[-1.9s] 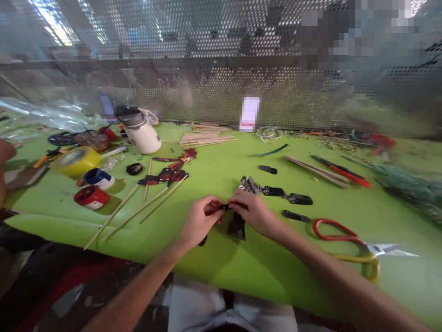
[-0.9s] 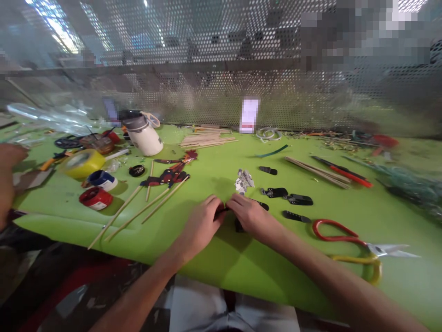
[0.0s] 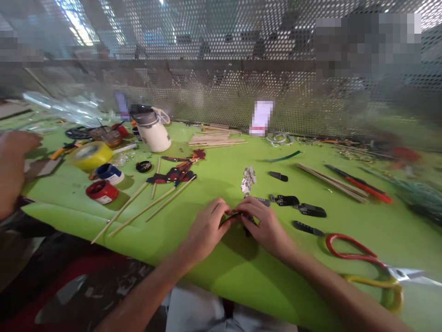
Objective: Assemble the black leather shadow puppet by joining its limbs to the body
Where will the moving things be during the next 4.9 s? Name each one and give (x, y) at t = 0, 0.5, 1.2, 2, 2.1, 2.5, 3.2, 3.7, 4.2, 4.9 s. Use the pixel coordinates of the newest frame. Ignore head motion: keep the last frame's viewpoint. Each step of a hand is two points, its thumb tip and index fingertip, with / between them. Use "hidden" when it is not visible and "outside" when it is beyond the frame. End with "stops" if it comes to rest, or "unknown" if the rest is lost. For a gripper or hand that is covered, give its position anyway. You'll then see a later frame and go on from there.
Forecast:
black shadow puppet body with white face: (247, 196) (250, 196) (249, 196) (249, 197) (250, 197) (250, 198) (263, 192) (255, 191) (248, 192) (247, 201)
left hand: (229, 217)/(231, 217) (231, 218)/(232, 218) (233, 220)/(234, 217) (232, 220)/(230, 221) (232, 221)/(228, 225) (231, 220)/(227, 229) (232, 222)/(237, 218) (235, 222)/(237, 222) (233, 219)/(240, 211) (233, 216)/(230, 217)
right hand: (242, 214)/(232, 214) (240, 215)/(234, 217) (242, 216)/(235, 219) (242, 218)/(237, 220) (242, 218)/(236, 220) (242, 219)/(237, 221) (249, 221)/(237, 220) (246, 218)/(238, 217) (243, 217)/(238, 218) (239, 218)/(233, 215)

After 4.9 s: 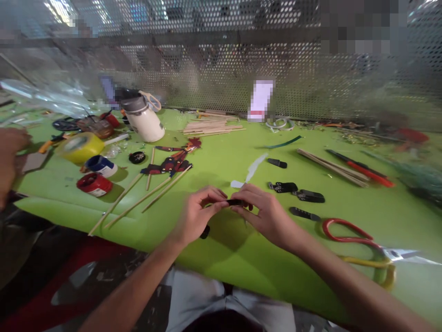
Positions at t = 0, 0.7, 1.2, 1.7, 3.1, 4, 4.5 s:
black shadow puppet body with white face: (243, 189) (241, 182) (240, 183) (238, 210) (236, 206) (244, 223) (244, 223)
black tapered puppet limb piece: (204, 232) (204, 232) (204, 232) (204, 232) (204, 232) (201, 221) (200, 215)
left hand: (229, 204)/(225, 206) (220, 207)/(223, 209) (221, 211)/(222, 214) (220, 214)/(219, 210) (212, 220)/(214, 219) (218, 221)/(225, 220) (184, 230)/(198, 221)
right hand: (235, 206)/(229, 204) (227, 203)/(221, 210) (228, 206)/(224, 212) (231, 238)/(229, 222) (227, 232)/(218, 214) unknown

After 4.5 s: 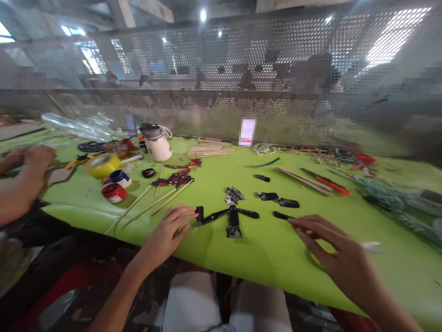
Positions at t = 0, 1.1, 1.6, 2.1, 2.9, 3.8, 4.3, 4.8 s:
red and yellow handled scissors: (335, 249) (324, 243) (347, 238) (325, 233) (294, 226) (294, 226) (304, 215) (317, 201)
black dotted puppet forearm piece: (282, 216) (282, 216) (282, 216) (278, 216) (271, 216) (271, 215) stops
black tapered puppet limb piece: (200, 214) (189, 209) stops
left hand: (187, 225)/(198, 218) (244, 220)/(253, 216) (244, 219)/(251, 215) (248, 222)/(254, 219) (257, 224)/(266, 215) stops

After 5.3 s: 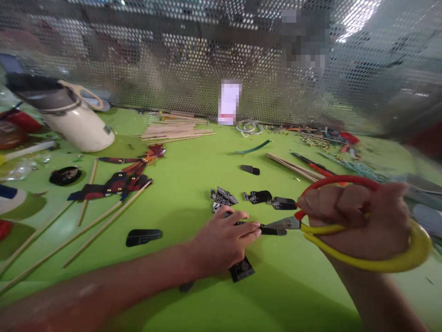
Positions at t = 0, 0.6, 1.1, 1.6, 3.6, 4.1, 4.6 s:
red and yellow handled scissors: (331, 223) (329, 224) (327, 230) (319, 235) (320, 226) (331, 240) (343, 224)
right hand: (402, 179)/(357, 222) (396, 177)/(355, 223) (379, 192)/(356, 236) (320, 197)/(319, 236) (304, 178)/(305, 214) (316, 193)/(315, 230) (359, 198)/(390, 234)

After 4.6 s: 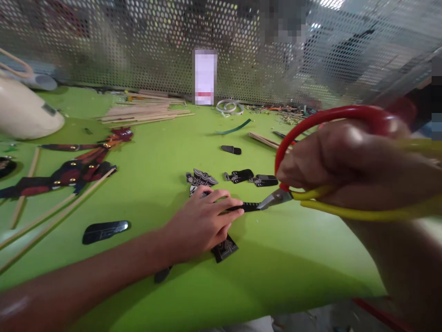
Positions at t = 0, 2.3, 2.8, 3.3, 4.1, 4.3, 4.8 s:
red and yellow handled scissors: (321, 177) hidden hidden hidden (302, 162) (299, 165) (282, 168)

